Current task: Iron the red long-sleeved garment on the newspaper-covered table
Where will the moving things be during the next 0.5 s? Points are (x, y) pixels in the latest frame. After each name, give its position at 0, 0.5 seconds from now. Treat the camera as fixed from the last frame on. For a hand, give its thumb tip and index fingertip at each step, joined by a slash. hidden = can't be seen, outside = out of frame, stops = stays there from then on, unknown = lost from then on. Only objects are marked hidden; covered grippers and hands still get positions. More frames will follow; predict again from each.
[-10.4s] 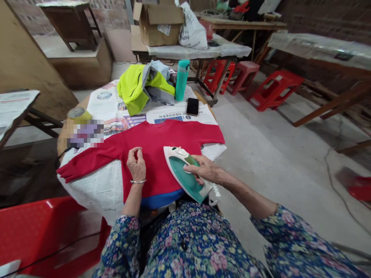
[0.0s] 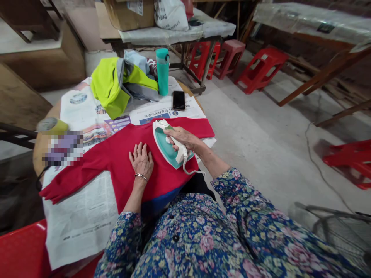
right hand: (159, 130)/(166, 135) (152, 133)/(163, 142)

